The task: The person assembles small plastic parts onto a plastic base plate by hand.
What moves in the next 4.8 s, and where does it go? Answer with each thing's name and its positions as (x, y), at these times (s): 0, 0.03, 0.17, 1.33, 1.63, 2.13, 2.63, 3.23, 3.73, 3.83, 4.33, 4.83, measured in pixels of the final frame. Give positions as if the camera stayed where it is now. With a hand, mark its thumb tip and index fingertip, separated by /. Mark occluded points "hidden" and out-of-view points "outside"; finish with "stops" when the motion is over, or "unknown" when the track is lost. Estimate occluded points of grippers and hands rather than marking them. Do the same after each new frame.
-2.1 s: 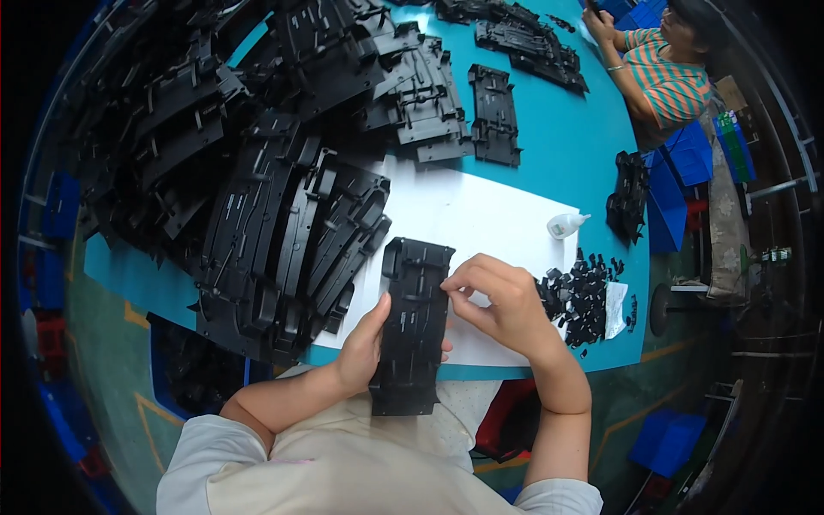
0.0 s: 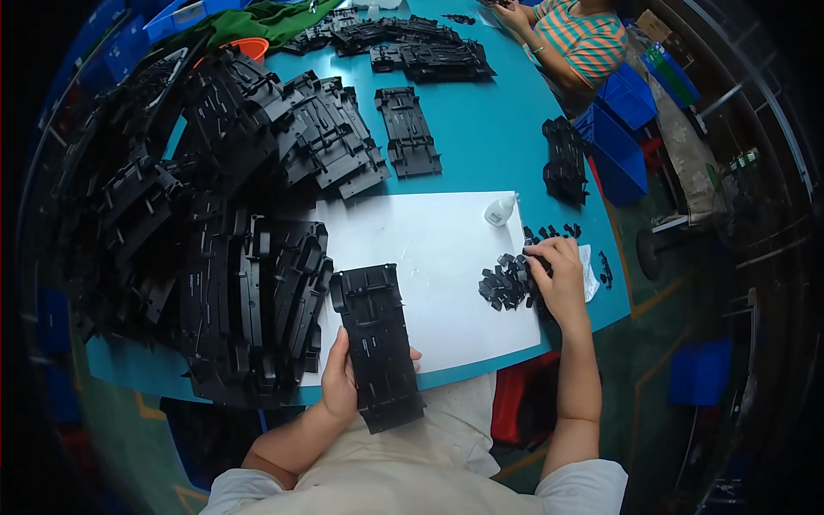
small black plastic part: hidden hidden (519, 257) (420, 234) (418, 248) (413, 251) (414, 252) (425, 242) stops
left hand: (336, 326)/(398, 328) (336, 326)/(398, 328) (336, 327)/(398, 328) (342, 327)/(403, 323) (343, 329)/(405, 327) (344, 329)/(404, 326) (345, 328)/(405, 324) (350, 328)/(405, 321) (352, 324)/(404, 312) stops
right hand: (537, 261)/(536, 252) (533, 261)/(532, 252) (526, 262)/(525, 253) (430, 236)/(426, 228) (430, 250)/(423, 242) (425, 253)/(420, 248) (427, 252)/(422, 246) (430, 241)/(430, 235) (432, 245)/(430, 239) (430, 247)/(427, 241) (426, 250)/(423, 245) (431, 243)/(428, 238)

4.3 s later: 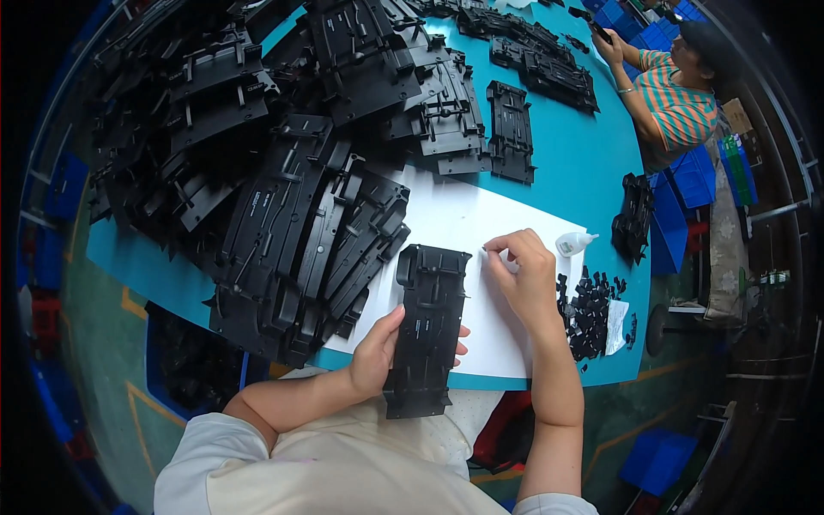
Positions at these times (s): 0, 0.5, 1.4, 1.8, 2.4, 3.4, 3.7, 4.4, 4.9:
black plastic chassis base plate: (426, 331) (428, 332) (432, 333) (432, 333) (434, 338) (426, 333) (454, 358) (472, 367) (639, 312)
small black plastic part: (485, 248) (490, 247) (439, 291) (438, 292) (438, 300) hidden hidden hidden hidden
right hand: (493, 255)/(493, 249) (502, 250)/(501, 244) (454, 296)/(451, 291) (453, 297)/(450, 292) (455, 304)/(453, 298) (489, 340)/(497, 322) (469, 360)/(487, 344) (507, 391)/(558, 364) (634, 329)/(648, 309)

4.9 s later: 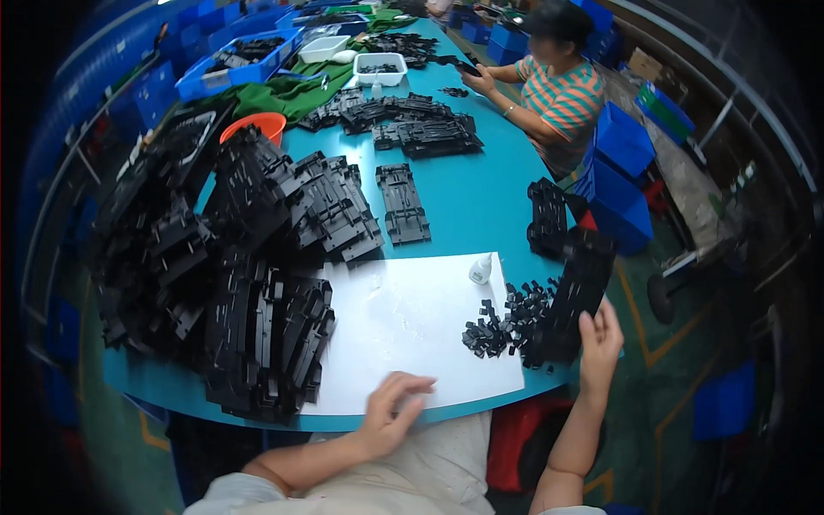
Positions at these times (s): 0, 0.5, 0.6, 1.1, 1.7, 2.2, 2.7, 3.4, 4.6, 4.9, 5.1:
black plastic chassis base plate: (574, 299) (508, 213) (497, 212) (504, 229) stops
black plastic chassis base plate: (435, 130) (435, 130) (435, 130) (435, 130) (448, 156) (523, 129) (389, 381) (375, 367) (357, 329) (375, 383) (377, 385)
left hand: (420, 397)/(431, 381) (434, 414)/(440, 404) (434, 414)/(439, 405) (433, 413)/(438, 400) (428, 413)/(437, 397) (424, 408)/(434, 392) (407, 397)/(433, 374) (350, 358)/(397, 346) (354, 373)/(370, 326) (328, 367)/(383, 354) (361, 390)/(414, 356)
right hand: (580, 315)/(589, 292) (523, 213)/(531, 206) (518, 211)/(524, 197) (470, 162)/(453, 121) (478, 177)/(470, 142) (519, 179)/(528, 128) (452, 353)/(417, 332) (498, 307)/(500, 298) (475, 378)/(461, 376) (459, 361)/(448, 364) (436, 341)/(430, 347)

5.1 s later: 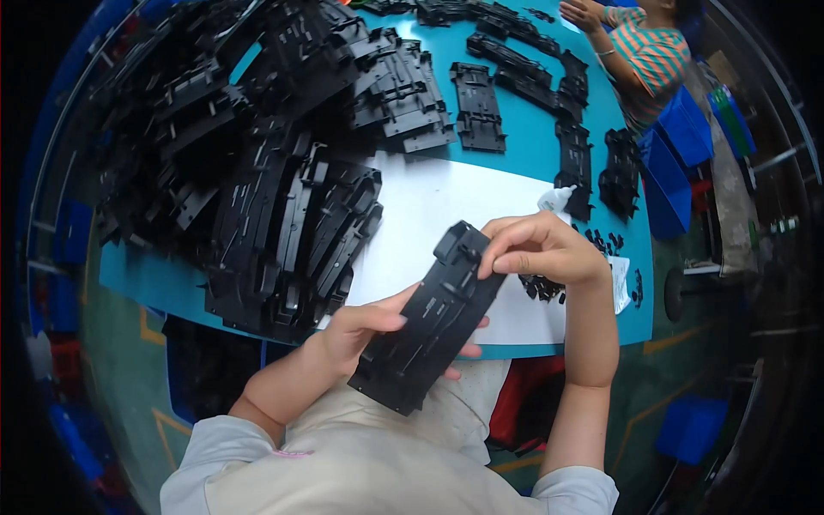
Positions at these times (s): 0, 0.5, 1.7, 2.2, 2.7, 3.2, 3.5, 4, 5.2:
black plastic chassis base plate: (431, 318) (400, 296) (413, 294) stops
small black plastic part: hidden (497, 206) (469, 218) (465, 218) (460, 220) (460, 219) (464, 218) (462, 221) (477, 219)
left hand: (403, 319)/(463, 281) (407, 318)/(420, 273) (422, 311)/(438, 273) (421, 309)/(439, 273) (424, 313)/(436, 273) (423, 311)/(436, 271) (419, 308)/(439, 274) (406, 290)/(439, 273) (406, 291)/(436, 271)
right hand: (499, 270)/(487, 276) (501, 211)/(492, 191) (479, 222)/(476, 212) (477, 221)/(472, 213) (473, 223)/(469, 216) (472, 222)/(469, 217) (477, 223)/(475, 217) (474, 222)/(471, 218) (483, 221)/(484, 213)

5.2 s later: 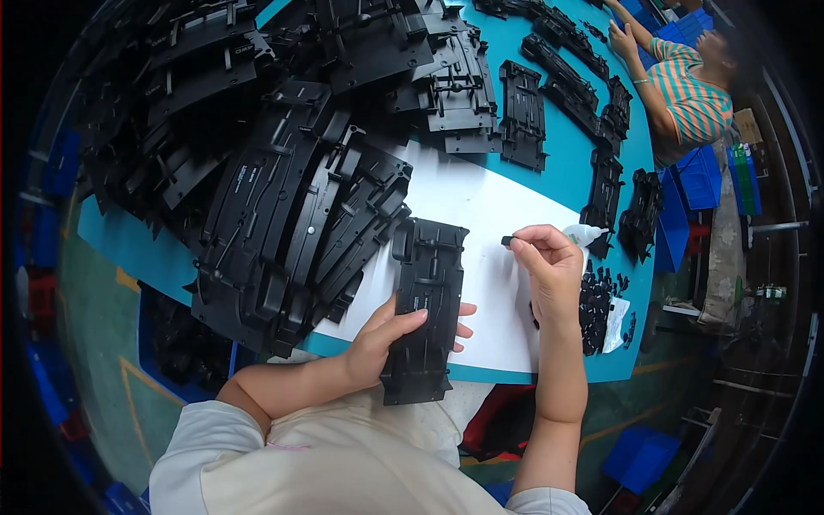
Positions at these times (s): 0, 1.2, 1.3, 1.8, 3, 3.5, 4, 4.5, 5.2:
small black plastic part: (507, 241) (491, 238) (490, 239) (469, 267) (467, 277) hidden hidden hidden hidden
small black plastic part: hidden hidden hidden hidden hidden (564, 267) (532, 266) (525, 226) (488, 234)
left hand: (424, 309)/(454, 288) (424, 307)/(455, 289) (424, 306)/(456, 290) (404, 288)/(457, 293) (417, 298)/(459, 300) (405, 290)/(458, 303) (412, 296)/(459, 302) (404, 285)/(454, 297) (409, 299)/(455, 305)
right hand: (513, 245)/(516, 236) (503, 246)/(503, 238) (503, 245)/(503, 237) (484, 275)/(479, 265) (479, 285)/(478, 274) (568, 274)/(572, 265) (542, 272)/(542, 267) (529, 232)/(525, 222) (499, 241)/(499, 234)

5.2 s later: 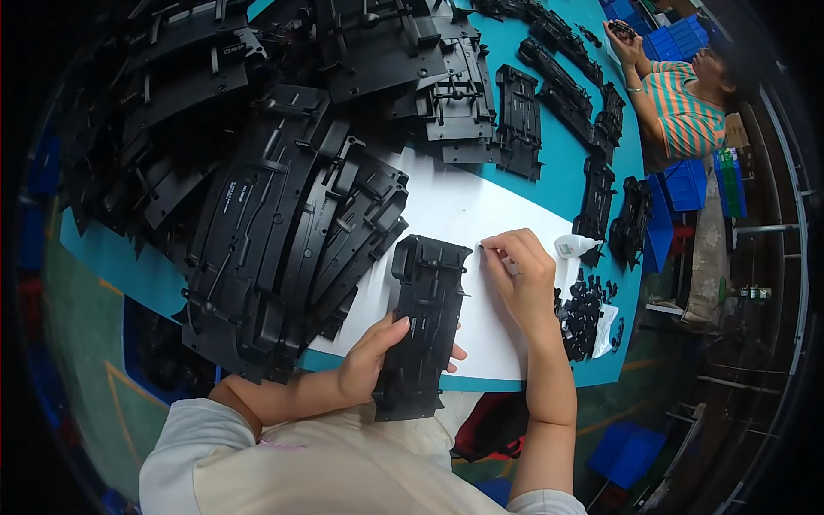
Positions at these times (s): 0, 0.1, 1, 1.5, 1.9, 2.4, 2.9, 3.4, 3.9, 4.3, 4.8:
small black plastic part: (482, 245) (480, 243) (480, 247) (513, 244) (512, 250) (485, 252) (483, 249) (488, 265) (479, 262) (489, 259) (514, 255)
left hand: (405, 315)/(449, 318) (405, 315)/(449, 318) (403, 312)/(450, 318) (399, 301)/(453, 312) stops
right hand: (492, 252)/(493, 245) (492, 251)/(493, 245) (492, 251)/(494, 247) (518, 248)/(519, 239) (518, 256)/(518, 248) (493, 256)/(491, 248) (495, 256)/(494, 249) (499, 265)/(498, 261) (493, 265)/(492, 262) (500, 265)/(501, 257) (521, 257)/(521, 251)

